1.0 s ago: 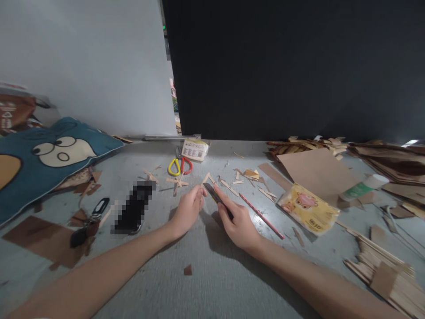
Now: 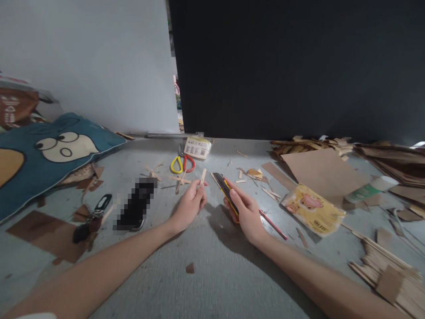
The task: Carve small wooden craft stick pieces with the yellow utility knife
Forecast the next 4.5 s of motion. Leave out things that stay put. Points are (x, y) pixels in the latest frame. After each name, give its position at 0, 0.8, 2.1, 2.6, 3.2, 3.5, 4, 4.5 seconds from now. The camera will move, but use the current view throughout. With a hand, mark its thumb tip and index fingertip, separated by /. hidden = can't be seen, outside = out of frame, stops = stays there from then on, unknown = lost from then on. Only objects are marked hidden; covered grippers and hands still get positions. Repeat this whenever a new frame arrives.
yellow utility knife: (226, 193) (222, 197) stops
left hand: (206, 183)/(208, 187) (206, 185)/(205, 188) (198, 186)/(202, 189) stops
right hand: (229, 190)/(222, 179) (221, 200)/(214, 189) stops

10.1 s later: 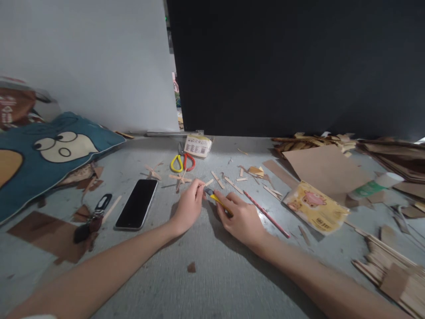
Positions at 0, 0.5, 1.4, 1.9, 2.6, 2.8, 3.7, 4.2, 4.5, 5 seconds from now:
yellow utility knife: (218, 200) (218, 200) (216, 198) (216, 197) (217, 195) (223, 191) (227, 195) (229, 191) (225, 197) (225, 197)
small wooden craft stick: (207, 183) (207, 182) (206, 180) (206, 181) (205, 180) (197, 178) (211, 193) (202, 176) (205, 176) (208, 175)
left hand: (203, 186)/(205, 191) (203, 184)/(205, 191) (205, 181)/(201, 191) (206, 180)/(200, 192) (202, 180)/(197, 191) (198, 178)/(195, 185) (223, 198)/(219, 197) (207, 185)/(206, 189) (205, 184)/(208, 190) (206, 186)/(208, 195)
right hand: (219, 203)/(213, 193) (219, 202)/(213, 192) (217, 203)/(211, 191) (218, 202)/(211, 191) (224, 204)/(212, 192) (226, 198)/(218, 186) (220, 197)/(221, 203) (226, 195)/(224, 190) (225, 200)/(217, 183) (225, 200)/(217, 183)

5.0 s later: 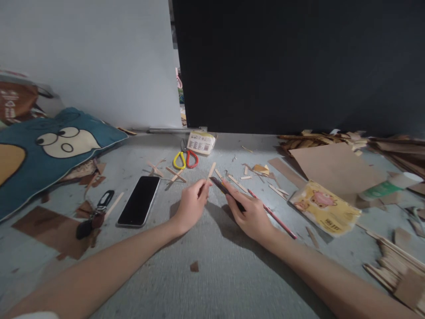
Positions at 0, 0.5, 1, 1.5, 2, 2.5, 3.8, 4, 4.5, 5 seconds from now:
yellow utility knife: (228, 195) (227, 196) (227, 197) (226, 195) (222, 201) (232, 188) (236, 189) (235, 190) stops
small wooden craft stick: (211, 173) (212, 174) (211, 175) (212, 174) (211, 173) (207, 171) (219, 191) (219, 191) (217, 191) (210, 188)
left hand: (210, 184)/(211, 193) (210, 186)/(207, 199) (210, 185)/(206, 198) (209, 184)/(206, 197) (209, 184)/(208, 195) (212, 180)/(213, 187) (224, 195)/(222, 194) (223, 195)/(225, 192) (223, 195)/(223, 193) (218, 188)/(216, 193)
right hand: (229, 198)/(221, 181) (227, 200)/(219, 184) (224, 199)/(216, 185) (221, 196)/(216, 184) (217, 197)/(213, 185) (227, 188)/(225, 193) (225, 191)/(222, 191) (224, 191)/(221, 192) (223, 190)/(220, 192) (228, 189)/(229, 194)

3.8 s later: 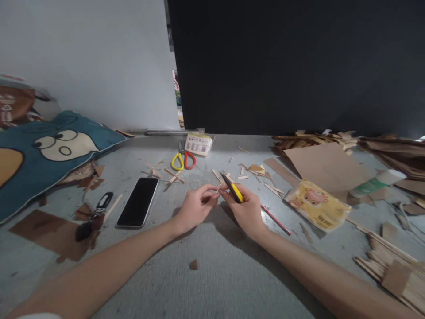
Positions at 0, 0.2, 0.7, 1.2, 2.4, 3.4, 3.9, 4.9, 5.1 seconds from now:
yellow utility knife: (233, 189) (232, 190) (228, 190) (230, 190) (228, 194) (225, 198) (224, 198) (220, 202) (219, 202)
small wooden craft stick: (216, 191) (217, 191) (214, 191) (208, 188) (209, 192) (207, 175) stops
left hand: (221, 194)/(220, 194) (220, 195)/(222, 192) (220, 195)/(221, 193) (215, 188)/(213, 193) (214, 185)/(209, 199) (204, 182)/(206, 189) (206, 184)/(209, 190) (203, 188)/(207, 195) (204, 186)/(207, 195)
right hand: (222, 191)/(219, 191) (221, 191)/(219, 192) (220, 190)/(217, 192) (225, 189)/(226, 194) (217, 196)/(227, 208) (225, 204)/(218, 184) (225, 203)/(218, 184) (218, 203)/(216, 186) (216, 200)/(214, 187)

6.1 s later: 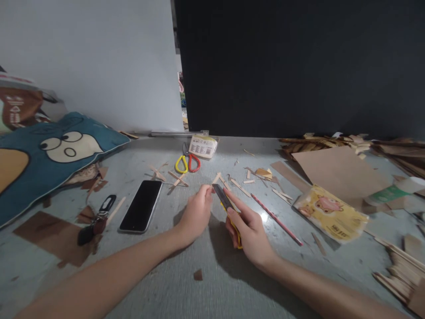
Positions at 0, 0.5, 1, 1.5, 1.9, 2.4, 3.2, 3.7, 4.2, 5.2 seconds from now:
left hand: (210, 190)/(214, 195) (209, 191)/(214, 194) (208, 198)/(215, 196) (206, 198)/(213, 200) (207, 195)/(211, 201) (208, 192)/(212, 199) (209, 189)/(211, 198) (208, 183)/(210, 191) (211, 188)/(214, 194) (210, 188)/(210, 199)

